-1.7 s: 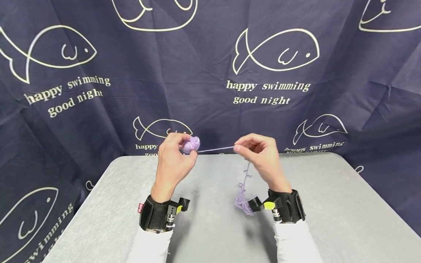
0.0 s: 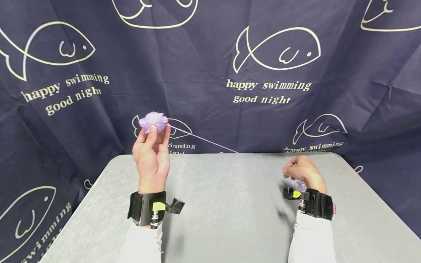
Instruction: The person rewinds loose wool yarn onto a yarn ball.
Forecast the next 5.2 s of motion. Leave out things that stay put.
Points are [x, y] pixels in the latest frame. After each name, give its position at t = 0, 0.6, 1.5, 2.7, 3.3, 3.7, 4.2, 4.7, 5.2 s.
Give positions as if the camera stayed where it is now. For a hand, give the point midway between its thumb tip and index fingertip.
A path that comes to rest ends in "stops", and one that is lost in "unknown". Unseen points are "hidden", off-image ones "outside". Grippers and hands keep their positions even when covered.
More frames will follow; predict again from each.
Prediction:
lavender yarn ball with loose strand: [154, 122] [193, 128] [199, 131] [217, 143] [204, 139] [214, 173] [215, 152] [196, 132] [212, 159]
left hand: [151, 122] [189, 129] [194, 131] [210, 147] [204, 142] [212, 174] [207, 154] [191, 134] [210, 161]
right hand: [283, 175] [233, 147] [211, 161] [226, 151] [221, 156] [234, 145] [228, 149] [223, 166] [234, 155]

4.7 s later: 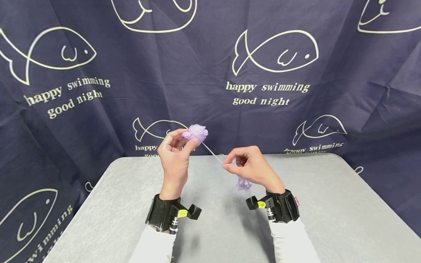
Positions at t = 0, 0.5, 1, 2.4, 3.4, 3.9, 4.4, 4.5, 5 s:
lavender yarn ball with loose strand: [196, 134] [212, 160] [222, 180] [211, 167] [205, 141] [199, 140] [219, 178] [221, 180] [206, 142]
left hand: [191, 136] [210, 163] [215, 180] [208, 169] [197, 148] [198, 141] [216, 179] [217, 181] [201, 143]
right hand: [223, 167] [233, 156] [241, 140] [248, 144] [219, 160] [224, 163] [242, 143] [240, 142] [220, 156]

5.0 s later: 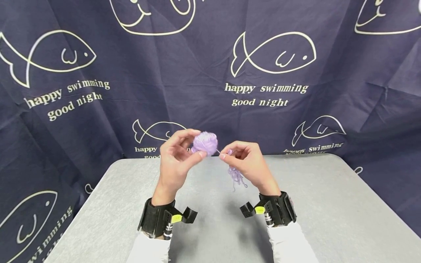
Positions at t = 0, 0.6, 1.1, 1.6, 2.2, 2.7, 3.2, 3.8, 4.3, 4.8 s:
lavender yarn ball with loose strand: [205, 143] [193, 139] [213, 170] [222, 174] [186, 134] [198, 142] [205, 145] [204, 138] [210, 153] [223, 172]
left hand: [200, 144] [192, 140] [212, 172] [217, 175] [182, 135] [194, 143] [201, 146] [200, 138] [209, 154] [221, 173]
right hand: [219, 157] [221, 162] [237, 147] [233, 144] [244, 171] unknown

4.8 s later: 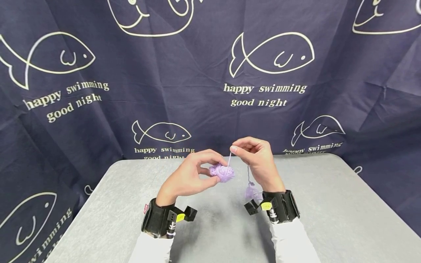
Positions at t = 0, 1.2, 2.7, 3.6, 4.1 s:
lavender yarn ball with loose strand: [222, 172] [201, 143] [197, 136] [213, 171] [219, 163]
left hand: [220, 174] [202, 142] [192, 137] [214, 174] [214, 167]
right hand: [231, 148] [218, 160] [214, 161] [233, 144] [224, 150]

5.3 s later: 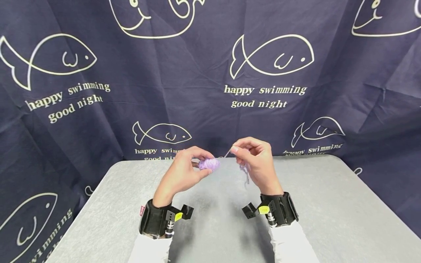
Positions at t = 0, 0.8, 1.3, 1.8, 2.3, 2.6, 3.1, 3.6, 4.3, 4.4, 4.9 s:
lavender yarn ball with loose strand: [209, 164] [214, 159] [200, 138] [207, 149] [217, 173] [220, 176] [200, 141] [163, 131] [184, 136] [196, 138] [207, 143]
left hand: [209, 166] [209, 160] [197, 139] [205, 150] [216, 175] [216, 176] [196, 140] [159, 129] [179, 134] [191, 137] [203, 142]
right hand: [230, 150] [223, 152] [211, 165] [220, 157] [231, 148] [228, 149] [219, 159] [240, 167] [265, 176] [247, 169] [215, 160]

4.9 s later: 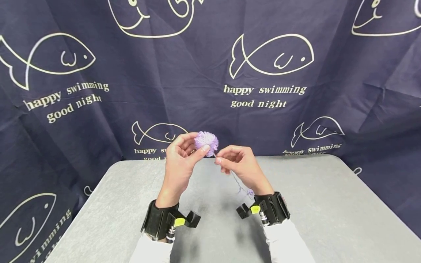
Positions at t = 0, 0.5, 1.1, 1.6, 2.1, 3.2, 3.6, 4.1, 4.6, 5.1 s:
lavender yarn ball with loose strand: [207, 143] [204, 140] [216, 160] [223, 169] [206, 142] [217, 163] [217, 161] [206, 139] [209, 149] [220, 169]
left hand: [202, 142] [200, 142] [214, 161] [219, 168] [199, 144] [214, 162] [214, 162] [201, 142] [208, 149] [218, 169]
right hand: [214, 160] [213, 163] [222, 157] [224, 153] [217, 156] [227, 147] [227, 149] [214, 159] [221, 159] [231, 150]

